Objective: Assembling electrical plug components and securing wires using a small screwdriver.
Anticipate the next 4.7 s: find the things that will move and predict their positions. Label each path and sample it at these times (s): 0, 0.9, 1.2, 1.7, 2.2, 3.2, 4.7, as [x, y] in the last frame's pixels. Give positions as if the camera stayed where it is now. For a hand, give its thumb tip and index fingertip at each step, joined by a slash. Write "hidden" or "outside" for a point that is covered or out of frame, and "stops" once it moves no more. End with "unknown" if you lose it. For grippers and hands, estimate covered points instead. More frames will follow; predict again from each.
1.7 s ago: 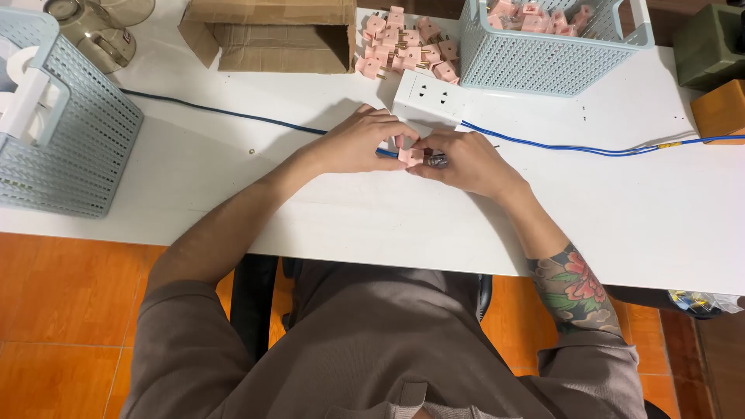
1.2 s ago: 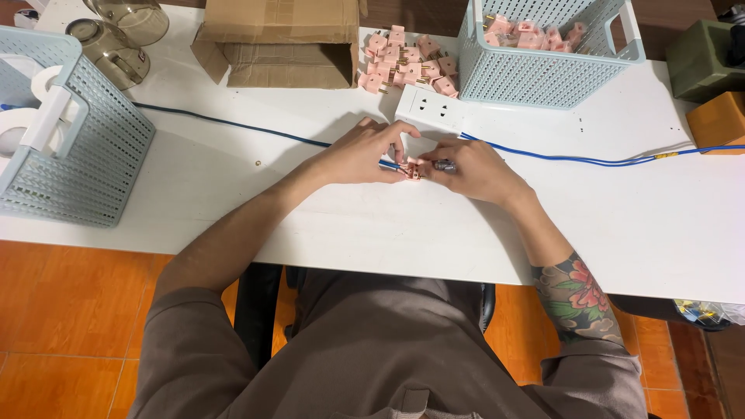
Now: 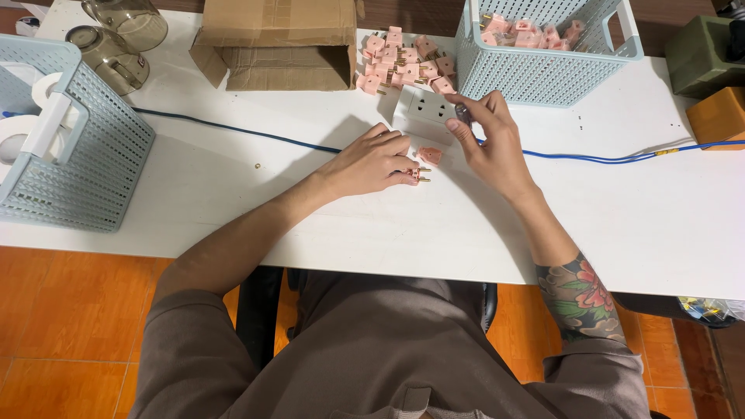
small clear-handled screwdriver: [462, 113] [451, 131] [445, 135] [441, 144] [438, 149] [435, 153] [444, 144]
right hand: [450, 121]/[449, 95] [448, 127]/[451, 99] [448, 128]/[449, 103] [448, 140]/[441, 116] [441, 148]/[432, 122] [436, 147]/[433, 127] [453, 133]/[457, 104]

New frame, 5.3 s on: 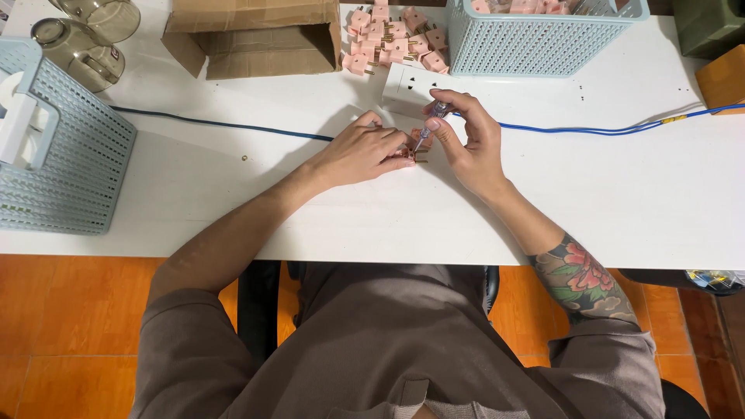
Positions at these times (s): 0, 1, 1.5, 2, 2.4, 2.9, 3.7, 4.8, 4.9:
small clear-handled screwdriver: [430, 126] [430, 124] [431, 123] [432, 124] [454, 107] [449, 107] [431, 124] [426, 130] [425, 130]
left hand: [411, 163]/[403, 147] [411, 163]/[405, 147] [409, 163]/[407, 145] [410, 162]/[408, 144] [393, 132]/[399, 118] [361, 130]/[362, 124] [397, 164]/[392, 159] [400, 163]/[398, 164] [400, 164]/[399, 164]
right hand: [431, 121]/[435, 92] [429, 119]/[433, 90] [433, 115]/[435, 84] [430, 120]/[440, 88] [456, 100]/[475, 74] [454, 98]/[470, 73] [430, 118]/[438, 89] [424, 125]/[430, 98] [423, 126]/[430, 99]

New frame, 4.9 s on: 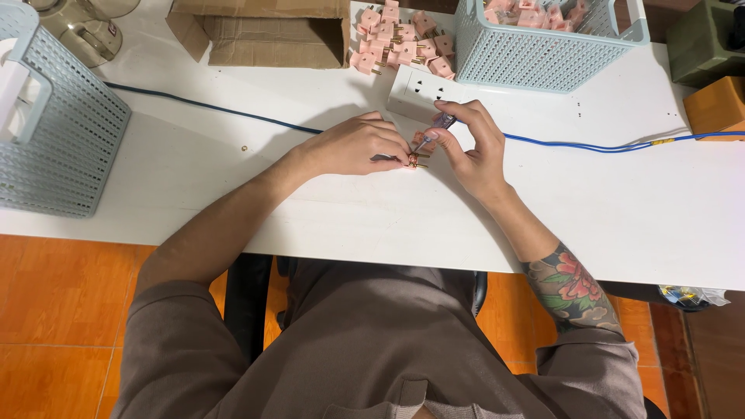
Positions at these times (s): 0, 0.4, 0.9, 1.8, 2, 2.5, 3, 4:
right hand: [431, 129]/[441, 102] [428, 125]/[434, 100] [440, 122]/[434, 96] [433, 127]/[430, 105] [445, 121]/[435, 95] [438, 120]/[434, 94] [437, 121]/[434, 99] [445, 122]/[439, 94]

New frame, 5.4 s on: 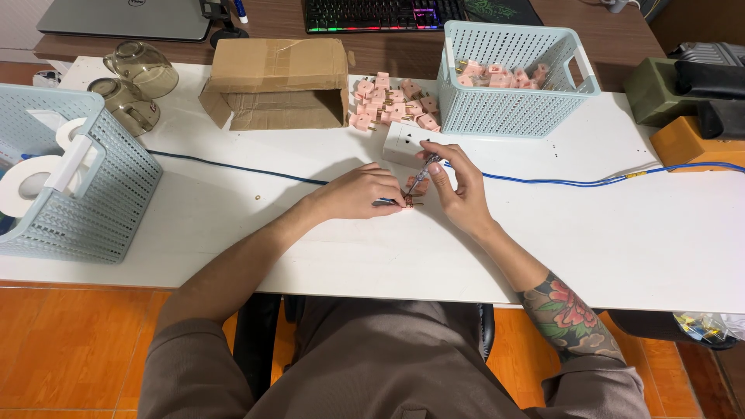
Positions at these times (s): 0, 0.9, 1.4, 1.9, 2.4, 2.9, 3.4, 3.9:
small clear-handled screwdriver: [423, 173] [422, 173] [426, 177] [450, 241] [449, 174] [433, 166] stops
pink plug body with brass pins on blue cable: [407, 200] [407, 200] [410, 201] [420, 247] [414, 214] [412, 198] stops
left hand: [402, 208]/[400, 207] [402, 206]/[400, 205] [403, 209]/[404, 208] [412, 256]/[416, 254] [408, 220]/[409, 220] [404, 203]/[403, 203] stops
right hand: [431, 164]/[422, 141] [427, 166]/[425, 144] [431, 179]/[436, 152] [455, 246]/[471, 233] [448, 178]/[459, 161] [437, 163]/[442, 142] [429, 168]/[432, 147] [432, 168]/[435, 147]

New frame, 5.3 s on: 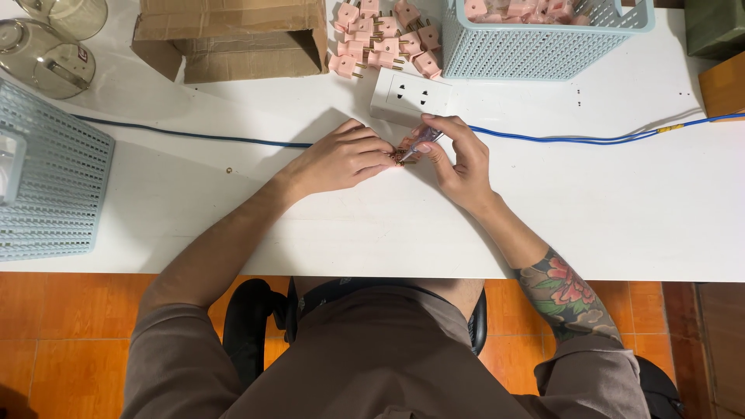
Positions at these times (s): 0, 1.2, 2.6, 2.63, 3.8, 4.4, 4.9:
right hand: [423, 142]/[426, 116] [422, 144]/[417, 122] [425, 139]/[433, 113] [424, 140]/[432, 114] [424, 143]/[435, 107] [411, 142]/[403, 128] [415, 150]/[411, 125]

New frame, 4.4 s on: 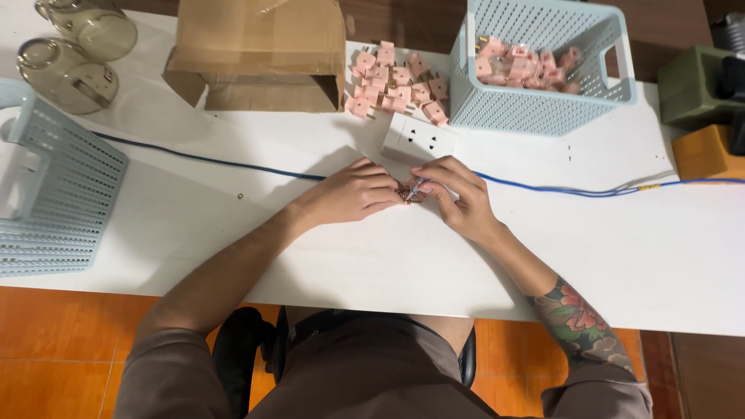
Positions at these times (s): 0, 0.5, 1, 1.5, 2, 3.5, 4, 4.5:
small clear-handled screwdriver: [416, 187] [421, 189] [420, 194] [420, 194] [423, 191] [424, 189] [438, 173] [436, 176]
right hand: [420, 184]/[414, 170] [424, 191]/[422, 168] [429, 187]/[420, 172] [429, 189]/[416, 175] [429, 185]/[420, 162] [428, 186]/[425, 164] [454, 167]/[452, 146] [449, 193]/[445, 181]

